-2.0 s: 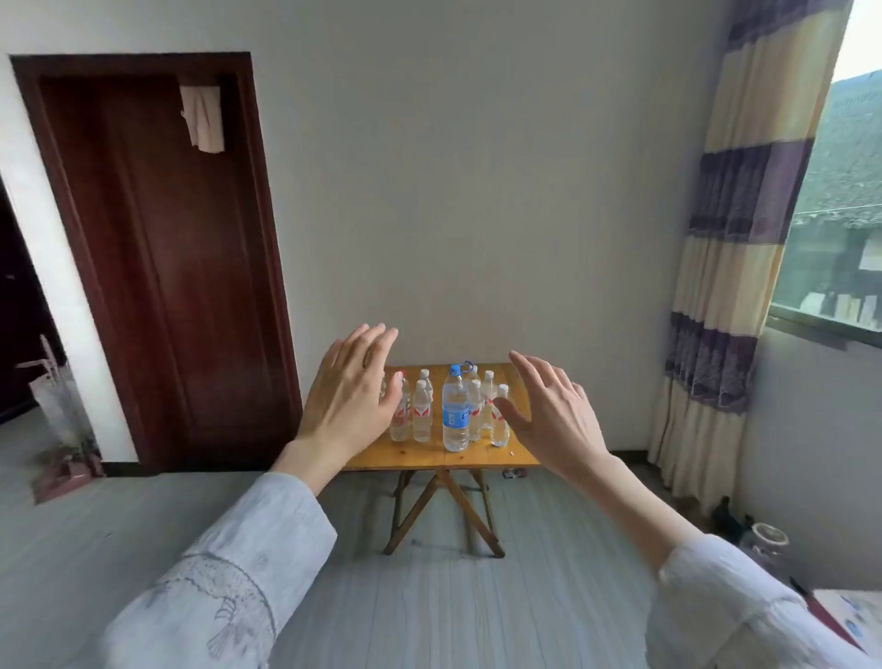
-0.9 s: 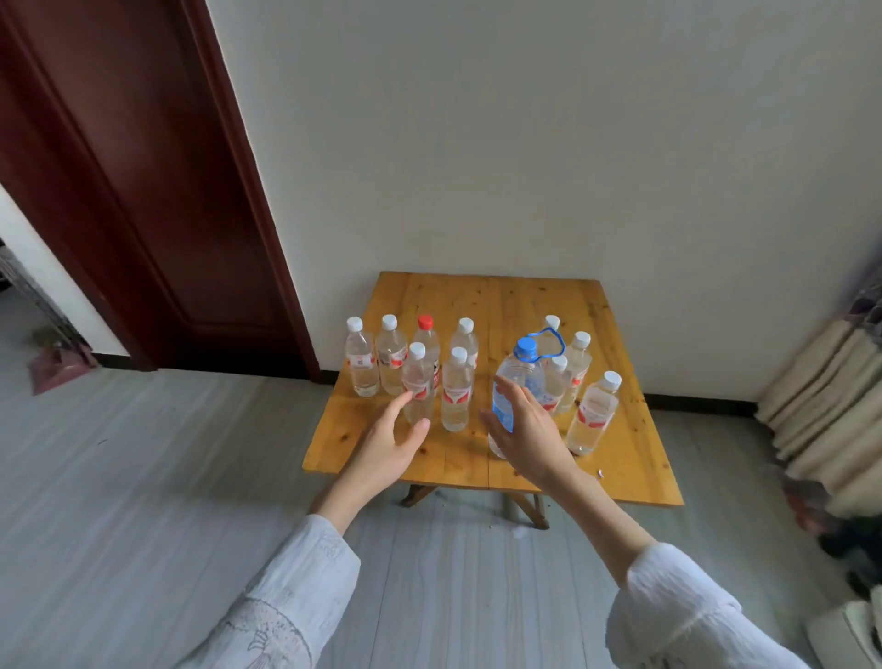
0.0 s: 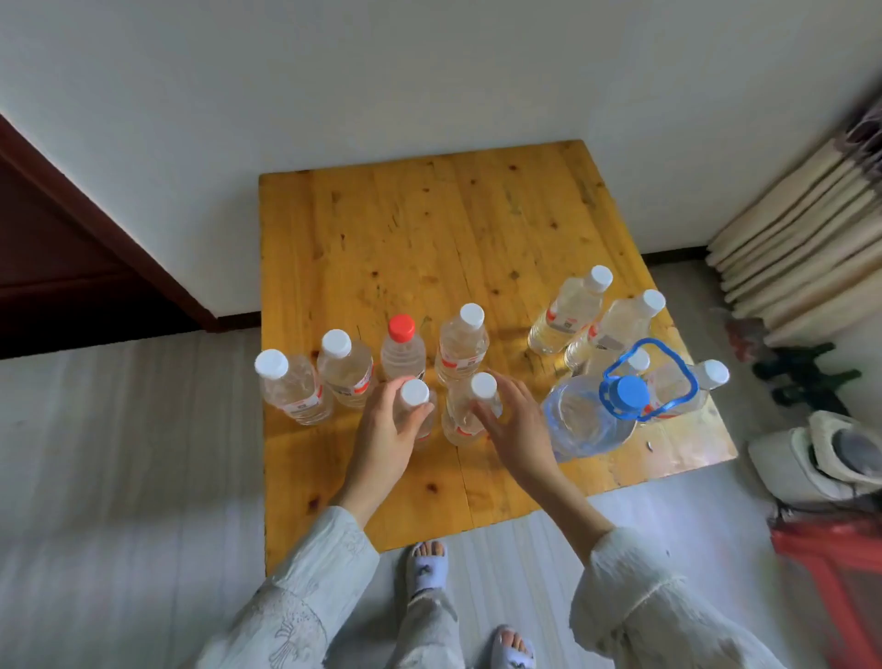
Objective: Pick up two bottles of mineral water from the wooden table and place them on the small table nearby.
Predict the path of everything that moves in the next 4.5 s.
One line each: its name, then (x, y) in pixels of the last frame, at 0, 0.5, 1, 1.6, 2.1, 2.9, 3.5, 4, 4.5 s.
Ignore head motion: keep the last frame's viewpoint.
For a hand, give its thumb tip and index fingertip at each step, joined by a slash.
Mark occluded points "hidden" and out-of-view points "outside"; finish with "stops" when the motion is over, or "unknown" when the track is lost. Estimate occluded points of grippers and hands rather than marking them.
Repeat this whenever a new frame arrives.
small white-capped water bottle: (415, 411) (436, 447) outside hidden hidden hidden hidden hidden hidden
small white-capped water bottle: (470, 410) (495, 466) outside hidden hidden hidden hidden hidden hidden
left hand: (429, 402)/(419, 378) (459, 428)/(452, 402) outside unknown
right hand: (471, 398)/(483, 369) (504, 468)/(517, 432) outside unknown

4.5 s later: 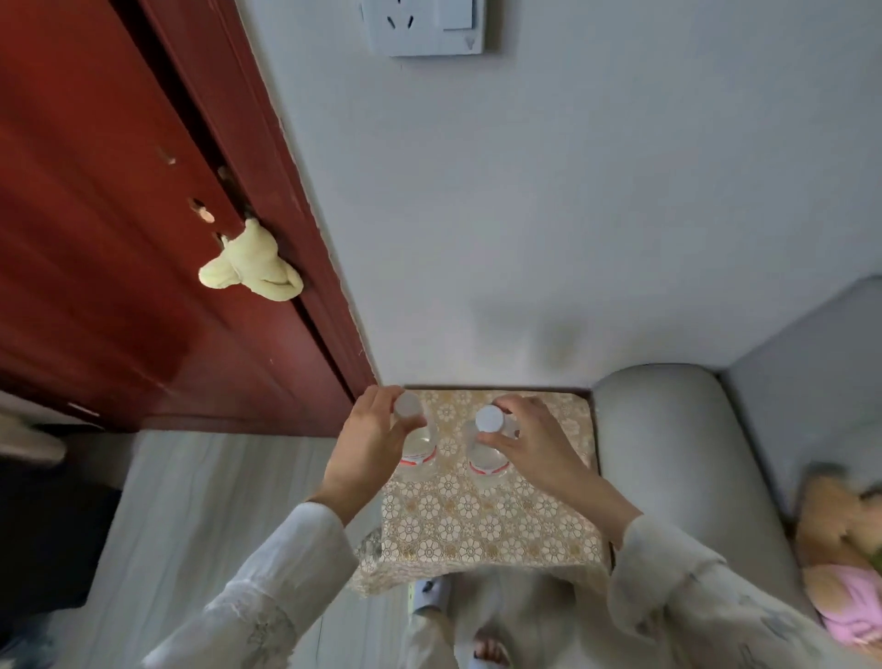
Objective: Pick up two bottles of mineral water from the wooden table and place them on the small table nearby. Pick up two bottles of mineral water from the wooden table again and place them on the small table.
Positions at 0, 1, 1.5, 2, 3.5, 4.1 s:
small white-capped water bottle: (415, 436) (414, 365) (412, 374) (412, 374) hidden hidden
small white-capped water bottle: (487, 441) (442, 363) (444, 370) (444, 370) hidden hidden
left hand: (417, 411)/(405, 394) (418, 355)/(410, 345) (395, 383)/(382, 372) outside unknown
right hand: (473, 435)/(485, 407) (434, 357)/(444, 347) (450, 376)/(456, 368) (342, 624)/(330, 607) unknown

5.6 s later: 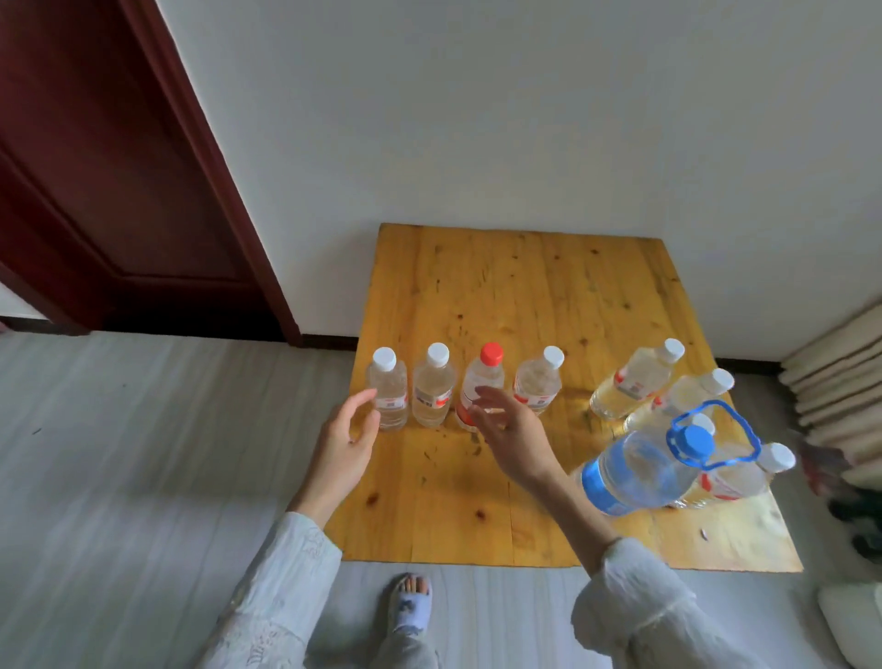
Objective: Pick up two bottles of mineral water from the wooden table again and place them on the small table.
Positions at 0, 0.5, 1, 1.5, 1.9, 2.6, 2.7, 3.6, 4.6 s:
small white-capped water bottle: (389, 389) (391, 388) (396, 408) (559, 583) outside hidden hidden hidden hidden
small white-capped water bottle: (433, 386) (434, 384) (448, 412) outside hidden hidden hidden hidden hidden
left hand: (377, 409)/(380, 385) (392, 370)/(384, 346) (406, 380)/(407, 362) (611, 590)/(613, 554) unknown
right hand: (470, 403)/(472, 385) (425, 363)/(445, 342) (445, 388)/(465, 375) outside unknown

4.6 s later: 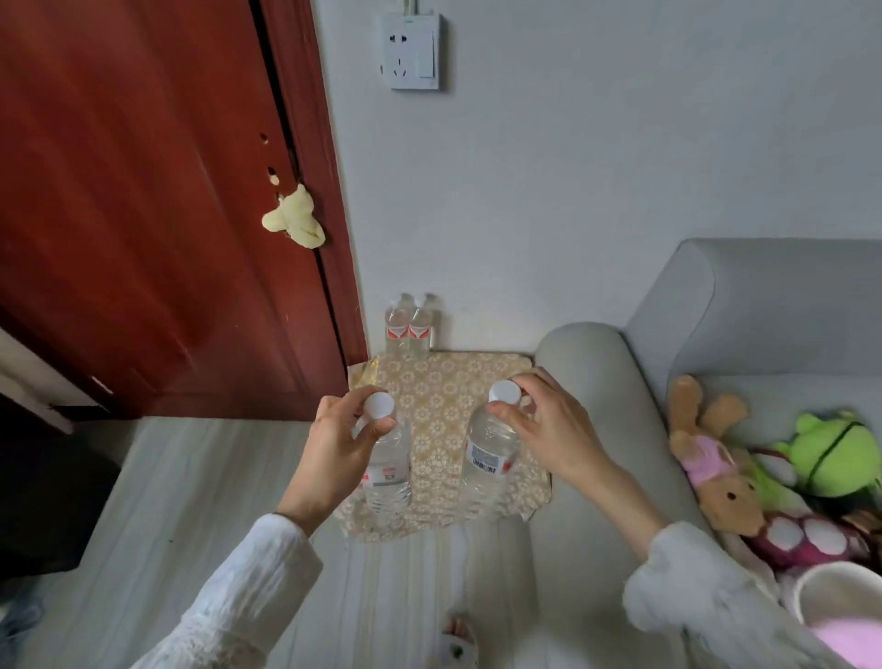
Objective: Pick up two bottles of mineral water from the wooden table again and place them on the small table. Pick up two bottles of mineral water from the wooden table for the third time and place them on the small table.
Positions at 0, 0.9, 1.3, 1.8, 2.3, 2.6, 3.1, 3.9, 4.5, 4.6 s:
small white-capped water bottle: (386, 462) (444, 315) (446, 317) (444, 315) (442, 320) (442, 320) hidden hidden hidden hidden
small white-capped water bottle: (492, 450) (474, 318) (467, 317) (466, 313) (467, 320) (467, 320) hidden hidden hidden hidden
left hand: (392, 418)/(393, 395) (446, 302)/(446, 294) (444, 309)/(446, 298) (447, 306)/(441, 295) (409, 324)/(400, 324) (335, 396)/(331, 395) outside unknown
right hand: (485, 401)/(501, 390) (472, 304)/(474, 302) (465, 307)/(465, 303) (464, 305)/(467, 297) (442, 318)/(440, 320) (372, 350)/(365, 355) outside unknown

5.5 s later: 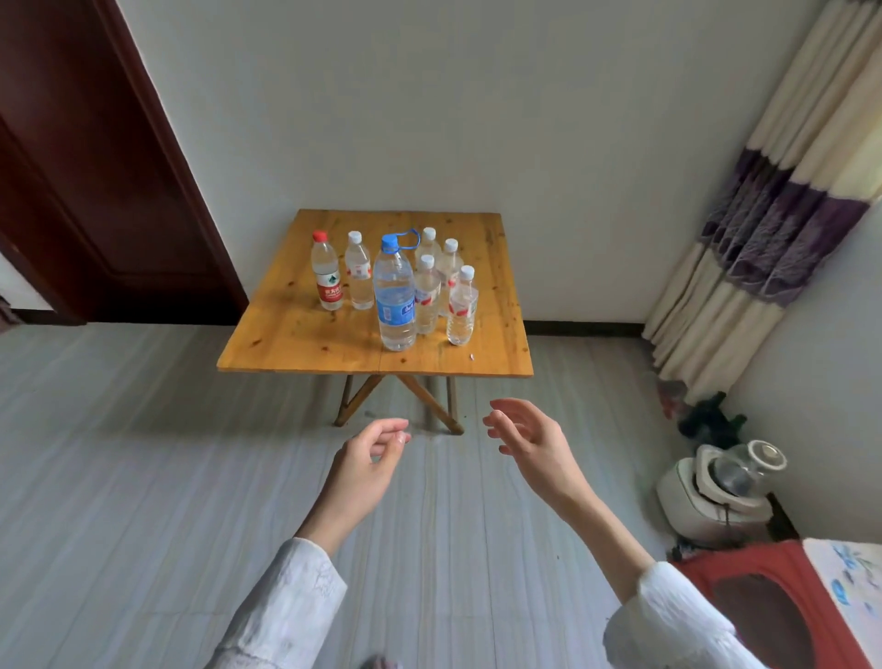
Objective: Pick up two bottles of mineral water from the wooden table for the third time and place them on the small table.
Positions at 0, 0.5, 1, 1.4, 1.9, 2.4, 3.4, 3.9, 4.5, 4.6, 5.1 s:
small white-capped water bottle: (427, 295) (427, 295) (427, 295) (433, 293) (446, 309) (502, 323) outside hidden hidden hidden hidden
small white-capped water bottle: (462, 306) (462, 306) (462, 306) (462, 303) (483, 306) (543, 347) hidden hidden hidden hidden hidden
left hand: (403, 434)/(412, 424) (425, 309)/(430, 301) (444, 271)/(439, 255) (439, 263)/(432, 248) (449, 275)/(446, 263) (518, 279)/(523, 268) unknown
right hand: (492, 411)/(487, 404) (470, 289)/(467, 291) (471, 268)/(476, 266) (461, 282)/(466, 271) (486, 276)/(491, 276) (560, 310)/(567, 310) unknown

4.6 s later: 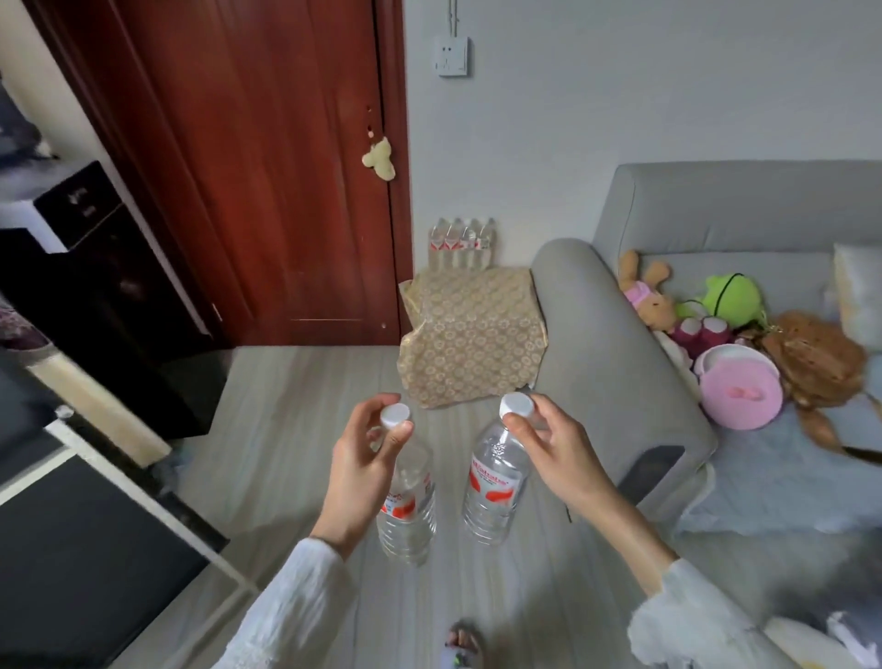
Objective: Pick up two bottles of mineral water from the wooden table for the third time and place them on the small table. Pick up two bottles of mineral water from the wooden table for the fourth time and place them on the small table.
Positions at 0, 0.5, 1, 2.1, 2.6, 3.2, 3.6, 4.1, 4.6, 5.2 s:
small white-capped water bottle: (404, 488) (439, 290) (451, 211) (503, 224) (501, 232) (499, 234) (499, 234) hidden hidden hidden
small white-capped water bottle: (498, 470) (497, 292) (498, 221) (523, 231) (514, 234) (515, 234) (515, 234) hidden hidden hidden
left hand: (410, 421)/(405, 402) (445, 253)/(441, 239) (457, 187)/(454, 179) (507, 218)/(503, 215) (504, 226)/(500, 222) (494, 222)/(489, 224) (446, 237)/(441, 239) (423, 340)/(416, 337) outside unknown
right hand: (501, 418)/(503, 410) (499, 257)/(499, 251) (504, 199)/(506, 194) (524, 225)/(522, 223) (517, 229)/(512, 226) (510, 213)/(510, 219) (469, 212)/(465, 221) (411, 304)/(405, 313) (426, 612)/(428, 642) unknown

